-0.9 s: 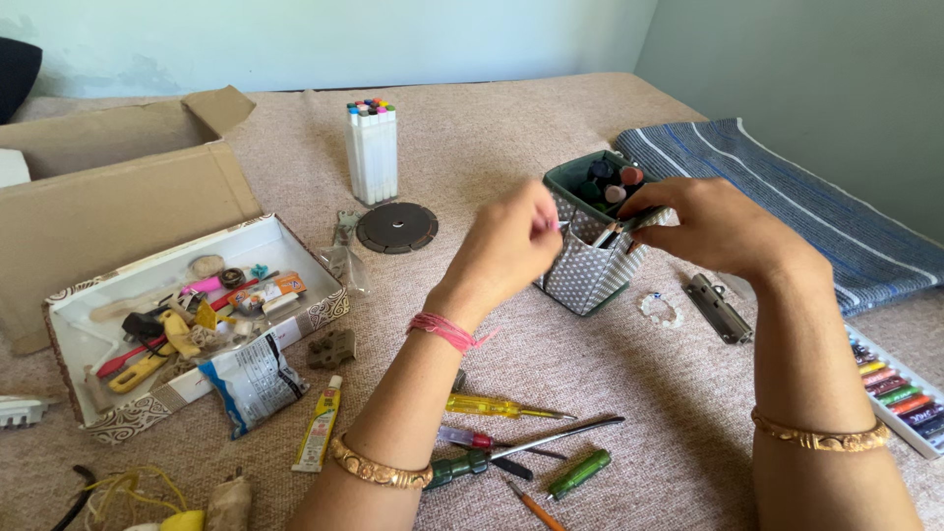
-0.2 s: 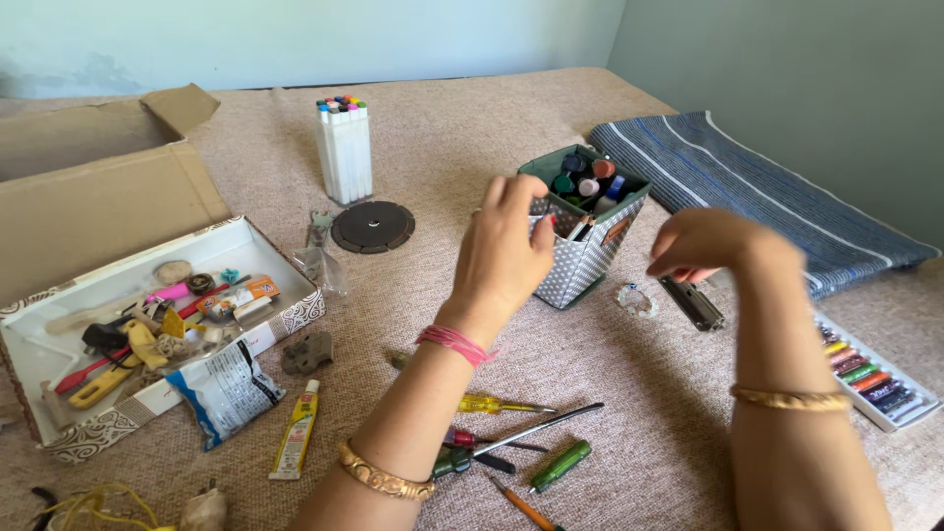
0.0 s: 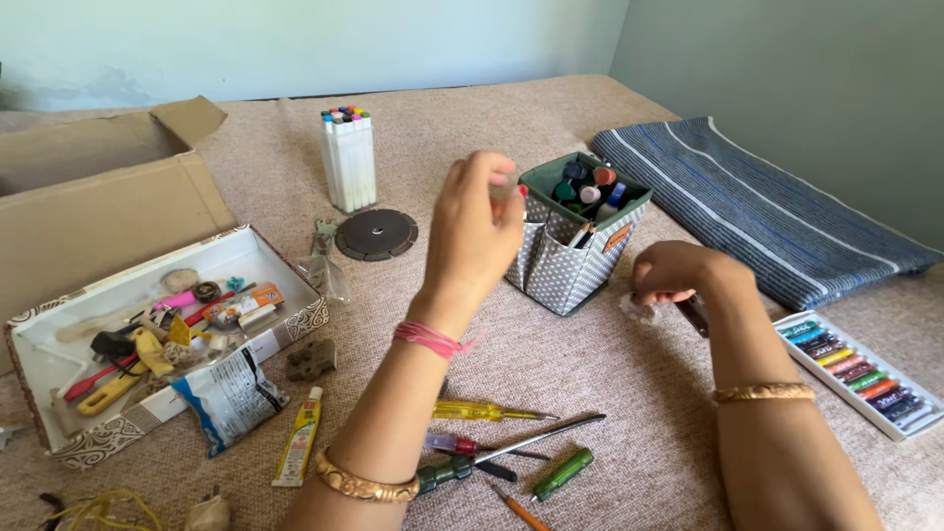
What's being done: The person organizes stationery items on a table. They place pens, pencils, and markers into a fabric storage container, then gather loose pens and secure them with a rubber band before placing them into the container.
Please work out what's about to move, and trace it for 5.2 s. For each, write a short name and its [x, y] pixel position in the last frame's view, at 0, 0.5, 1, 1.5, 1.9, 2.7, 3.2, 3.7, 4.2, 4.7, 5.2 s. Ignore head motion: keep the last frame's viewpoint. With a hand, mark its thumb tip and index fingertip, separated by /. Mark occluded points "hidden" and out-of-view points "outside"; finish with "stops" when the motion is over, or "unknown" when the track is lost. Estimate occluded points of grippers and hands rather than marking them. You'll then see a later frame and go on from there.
grey dotted fabric storage container: [578, 236] [578, 236] [578, 236] [583, 204] [595, 201] [592, 215] stops
clear beaded bracelet: [639, 307] [681, 163] hidden hidden hidden hidden hidden hidden hidden hidden hidden
small clear plastic pouch: [715, 277] [715, 277] [715, 277] hidden hidden [712, 272] [603, 168] [580, 191] [564, 188] [572, 171] [583, 172]
left hand: [516, 193]/[507, 169] [483, 158]/[473, 142] [485, 154]/[473, 138] [487, 149]/[477, 135] [511, 170]/[498, 156] [523, 179]/[510, 163] [595, 205]/[583, 155] [567, 192]/[570, 163] [545, 179]/[533, 139] [563, 197]/[566, 153] [567, 179]/[566, 161]
right hand: [641, 302]/[647, 301] [707, 139]/[713, 127] [651, 207]/[637, 172] [616, 226]/[634, 184] [614, 218]/[641, 179] [702, 278]/[713, 251] [623, 169]/[626, 132] [591, 169]/[581, 149] [585, 191]/[575, 140] [598, 182]/[585, 145] [600, 179]/[598, 163]

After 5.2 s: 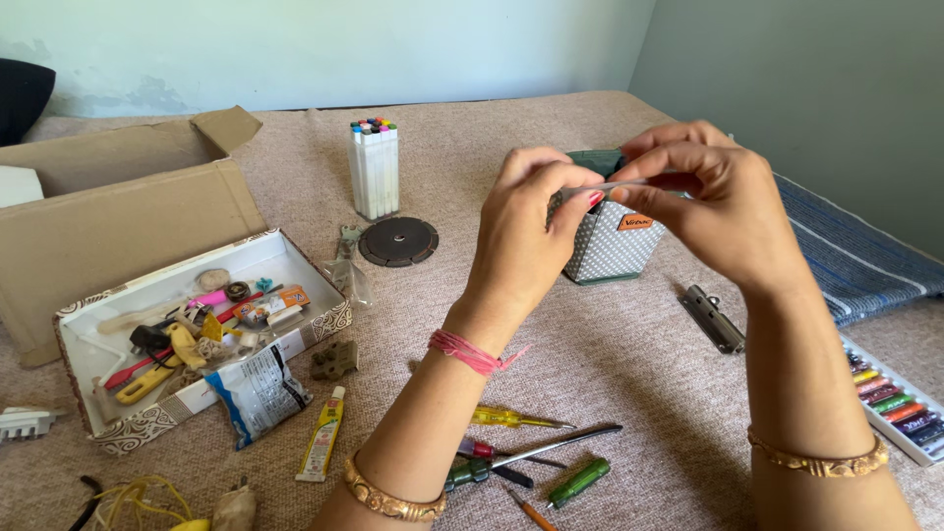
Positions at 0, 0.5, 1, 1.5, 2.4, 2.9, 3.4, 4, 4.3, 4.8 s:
small clear plastic pouch: [609, 187] [657, 150] [639, 169] hidden hidden hidden hidden hidden hidden hidden
open brown cardboard box: [125, 204] [125, 204] [125, 204] [125, 204] [125, 204] [125, 204] [125, 204] [125, 220] [157, 199] [154, 196]
left hand: [592, 193]/[592, 176] [580, 174]/[565, 161] [575, 175]/[568, 168] [579, 188]/[572, 173] [559, 146]/[548, 122] [364, 212]/[312, 171] outside outside outside/[31, 530] outside
right hand: [624, 194]/[622, 179] [687, 144]/[696, 121] [662, 168]/[666, 158] [633, 195]/[629, 192] [884, 107]/[874, 105] [614, 202]/[612, 196] [439, 422]/[428, 393] [155, 247]/[140, 211] [104, 213]/[109, 165] [111, 168]/[123, 154]

